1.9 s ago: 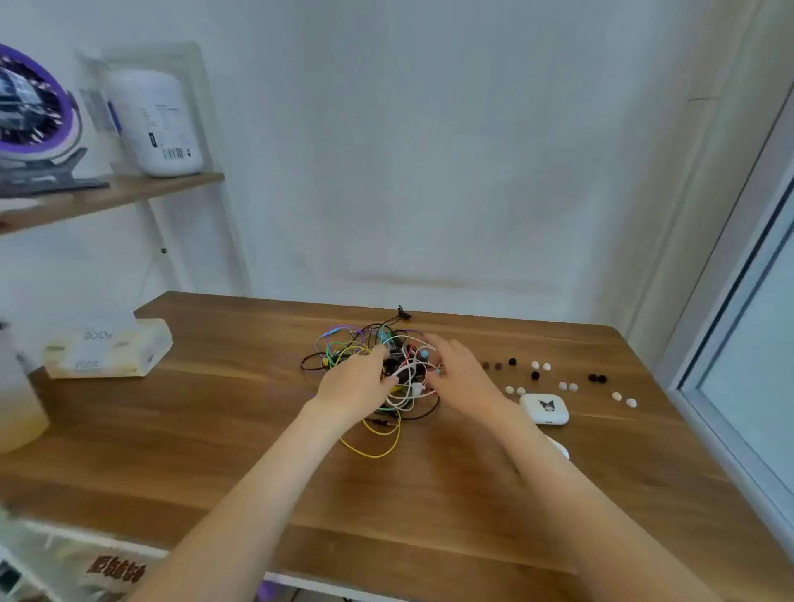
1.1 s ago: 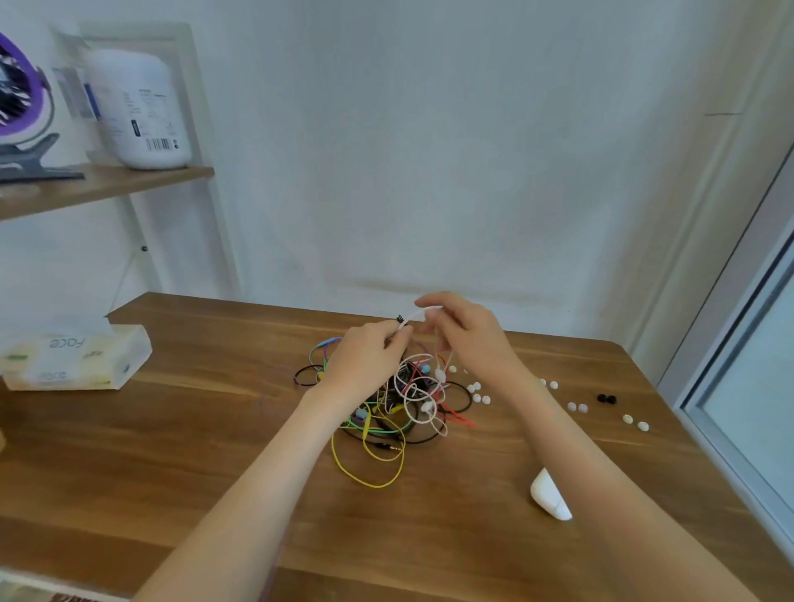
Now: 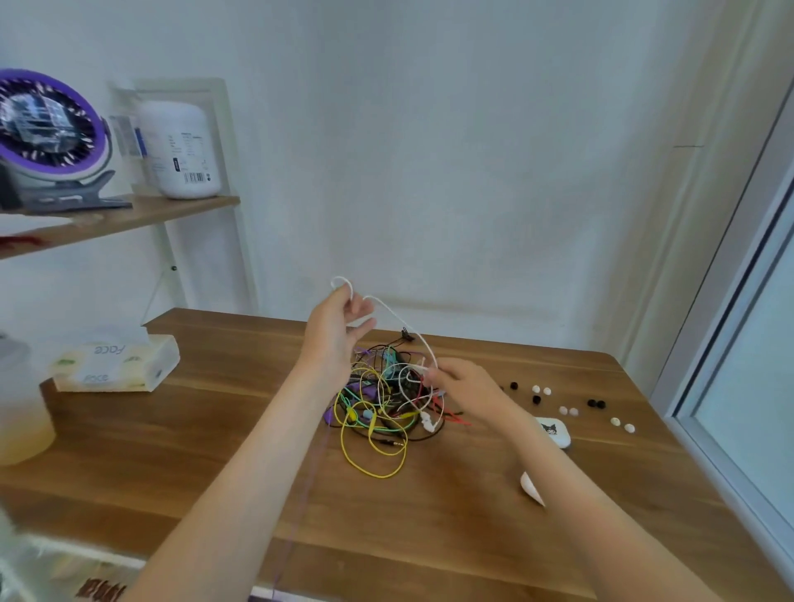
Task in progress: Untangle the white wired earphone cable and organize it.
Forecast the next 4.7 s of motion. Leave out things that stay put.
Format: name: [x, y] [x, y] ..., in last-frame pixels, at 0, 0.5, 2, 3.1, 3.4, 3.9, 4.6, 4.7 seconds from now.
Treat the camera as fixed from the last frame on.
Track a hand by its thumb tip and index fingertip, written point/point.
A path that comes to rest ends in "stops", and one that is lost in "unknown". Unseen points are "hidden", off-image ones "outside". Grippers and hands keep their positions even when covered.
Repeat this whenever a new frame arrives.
white wired earphones: [416, 366] [430, 365] [439, 375] [488, 402] [504, 411] [504, 417] [496, 457] [495, 459]
left hand: [349, 286]/[354, 311] [382, 353]/[384, 310] [399, 331]/[407, 344] [434, 340]/[416, 358] [488, 420]/[477, 436] [462, 355]/[454, 374] [503, 412]/[498, 421] [513, 420]/[500, 419]
right hand: [429, 367]/[424, 388] [425, 286]/[408, 299] [466, 369]/[448, 379] [536, 380]/[525, 386] [544, 381]/[547, 387] [555, 357]/[542, 381] [494, 359]/[478, 384] [488, 357]/[470, 380]

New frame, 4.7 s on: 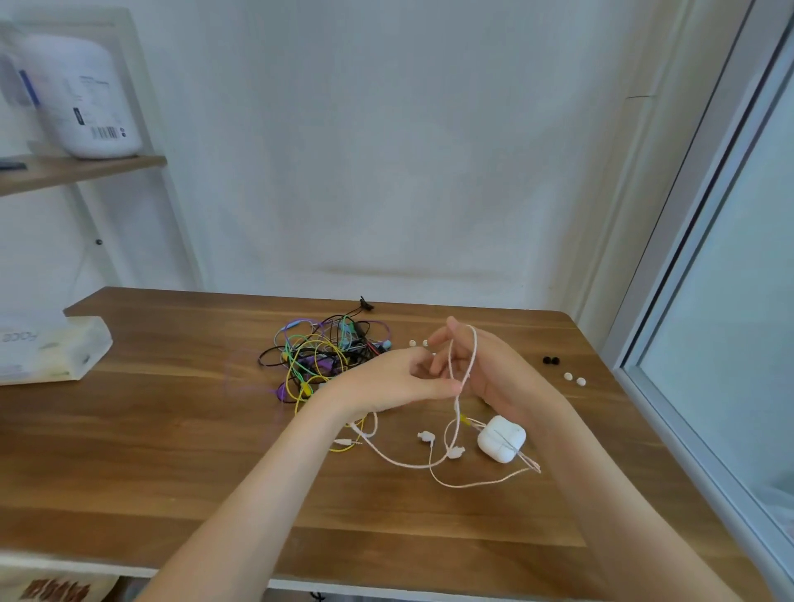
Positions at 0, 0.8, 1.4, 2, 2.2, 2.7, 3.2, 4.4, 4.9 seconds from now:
white wired earphones: [449, 422] [432, 400] [425, 386] [418, 419] [413, 442] [403, 446] [403, 470] [403, 487] [401, 488]
left hand: [467, 382]/[455, 381] [394, 307]/[410, 324] [317, 302]/[305, 325] [368, 383]/[347, 396] [408, 376]/[384, 385] [419, 355]/[426, 387] [392, 398]/[388, 414] [456, 395]/[454, 390] [452, 392]/[460, 391]
right hand: [440, 319]/[424, 345] [435, 363]/[434, 391] [500, 358]/[498, 376] [508, 348]/[500, 352] [462, 368]/[459, 374] [458, 384]/[469, 391] [448, 383]/[435, 401] [474, 387]/[473, 382] [495, 374]/[483, 365]

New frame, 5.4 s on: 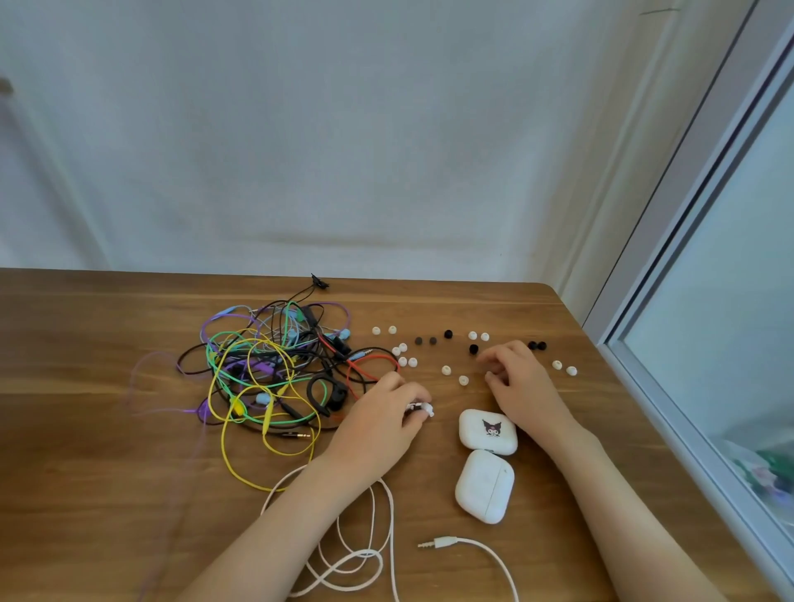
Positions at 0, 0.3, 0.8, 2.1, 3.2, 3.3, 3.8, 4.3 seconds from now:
white wired earphones: [366, 528] [364, 526] [365, 526] [364, 520] [364, 518] [364, 518] [368, 510] [370, 507]
white silicone ear tip: hidden [479, 377] [474, 381] [473, 387] [482, 385] [480, 385] [421, 373] [433, 371]
left hand: [428, 400]/[434, 391] [429, 402]/[432, 397] [421, 394]/[421, 385] [417, 393]/[428, 387] [415, 389]/[431, 380] [415, 384]/[429, 379] [411, 375]/[420, 365] [415, 375]/[427, 369]
right hand: [489, 372]/[474, 358] [491, 372]/[465, 354] [483, 364]/[474, 356] [472, 381]/[474, 379] [489, 370]/[486, 369] [478, 378]/[482, 375] [426, 367]/[423, 371] [440, 360]/[430, 365]

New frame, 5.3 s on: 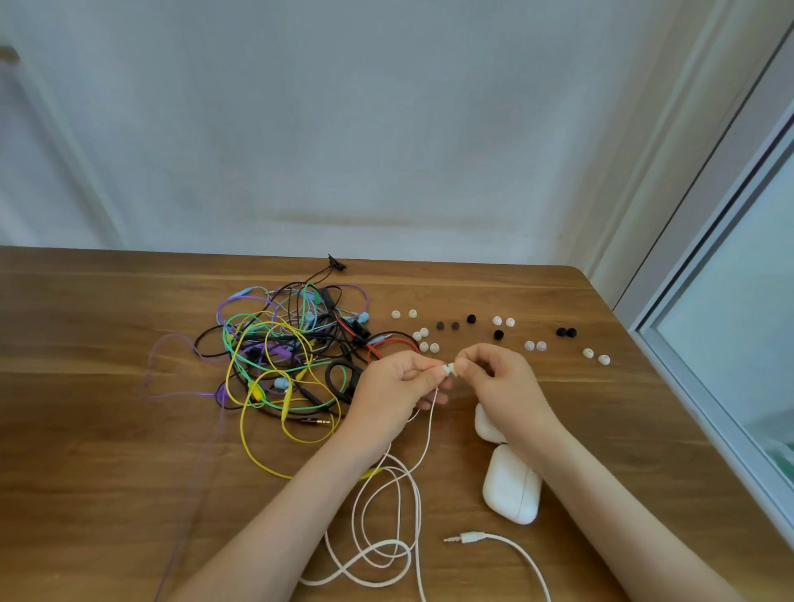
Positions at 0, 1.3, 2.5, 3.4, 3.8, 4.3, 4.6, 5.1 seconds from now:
white silicone ear tip: hidden hidden [520, 359] [523, 361] [449, 359] [450, 369] [447, 370] [444, 372]
left hand: [440, 369]/[452, 369] [433, 360]/[449, 351] [435, 355]/[440, 384] [436, 365]/[439, 377] [436, 368]/[444, 369] [434, 359]/[441, 373] [434, 362]/[448, 369] [434, 358]/[438, 377]
right hand: [458, 359]/[447, 367] [444, 358]/[443, 354] [439, 373]/[433, 365] [528, 351]/[530, 349] [450, 356]/[447, 363] [453, 364]/[445, 369] [450, 362]/[441, 370] [448, 368]/[441, 377]

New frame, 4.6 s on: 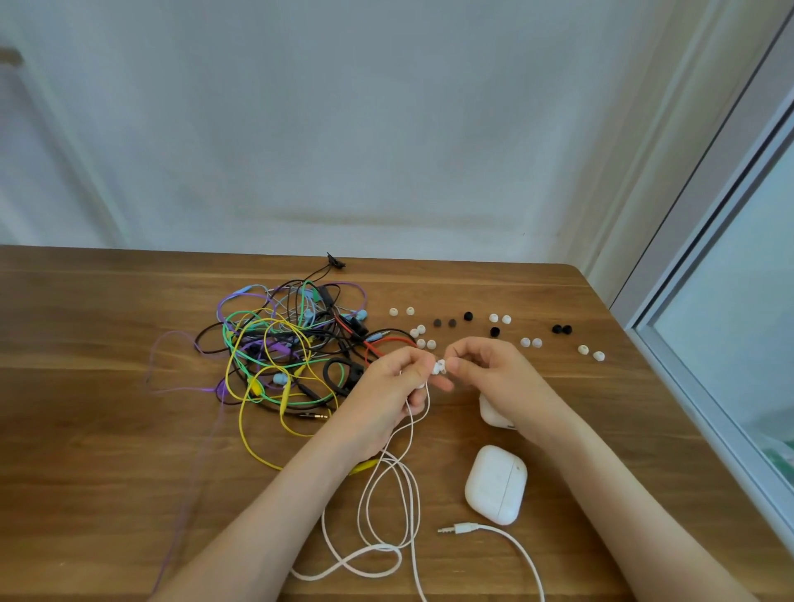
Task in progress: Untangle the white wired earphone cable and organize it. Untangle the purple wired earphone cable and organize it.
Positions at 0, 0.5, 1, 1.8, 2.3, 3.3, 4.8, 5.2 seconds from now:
white wired earphones: [391, 496] [391, 498] [390, 497] [356, 559] outside outside outside outside
purple wired earphones: [268, 348] [268, 348] [268, 348] [268, 348] [268, 348] [268, 348] [258, 348] [287, 325]
tangled bunch of colored earphones: [296, 349] [296, 349] [296, 349] [296, 349] [296, 349] [296, 349] [277, 367] [296, 371]
left hand: [430, 358]/[444, 365] [430, 355]/[433, 373] [427, 351]/[438, 368] [383, 331]/[402, 336] [419, 435]/[402, 390] [54, 226]/[76, 279] [207, 326]/[241, 271] [274, 275]/[280, 292]
right hand: [446, 358]/[436, 366] [443, 364]/[436, 373] [441, 359]/[438, 362] [382, 484]/[410, 450] [415, 406]/[414, 414] [173, 365]/[164, 369] [219, 262]/[198, 275] [277, 222]/[260, 230]

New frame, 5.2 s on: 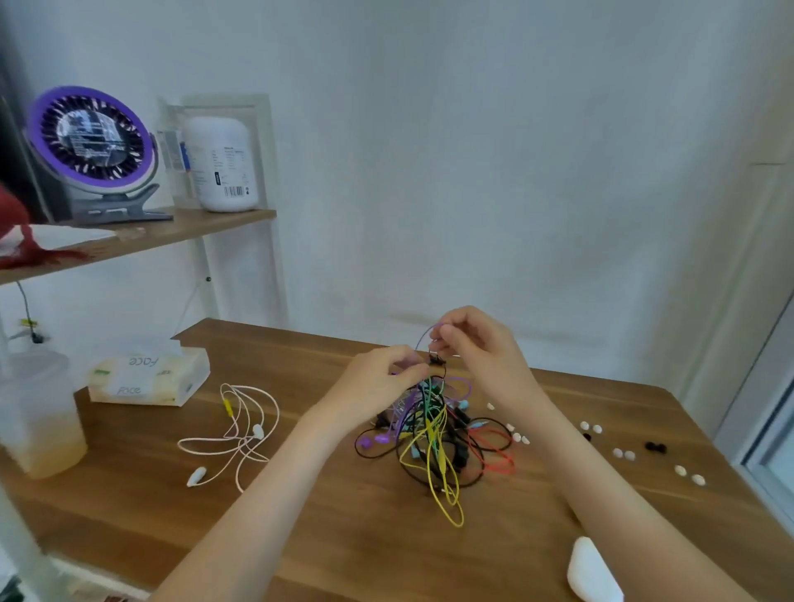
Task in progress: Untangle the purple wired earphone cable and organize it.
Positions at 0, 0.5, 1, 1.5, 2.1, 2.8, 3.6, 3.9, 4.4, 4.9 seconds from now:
purple wired earphones: [403, 403] [393, 394] [355, 406] [358, 446] [387, 321] [412, 327] [361, 292] [370, 330] [398, 364] [404, 512]
left hand: [429, 361]/[431, 373] [389, 306]/[406, 338] [340, 308]/[343, 336] [373, 455]/[350, 458] [373, 291]/[378, 318] [450, 347]/[424, 324] [361, 211]/[378, 246] [380, 276]/[399, 299] [392, 263]/[409, 290] [430, 441]/[427, 469]
right hand: [441, 328]/[433, 332] [409, 429]/[407, 384] [454, 387]/[449, 388] [451, 368]/[444, 361] [402, 362]/[402, 376] [417, 263]/[402, 277] [440, 356]/[437, 376] [446, 270]/[434, 291] [401, 376]/[380, 419] [508, 518]/[492, 505]

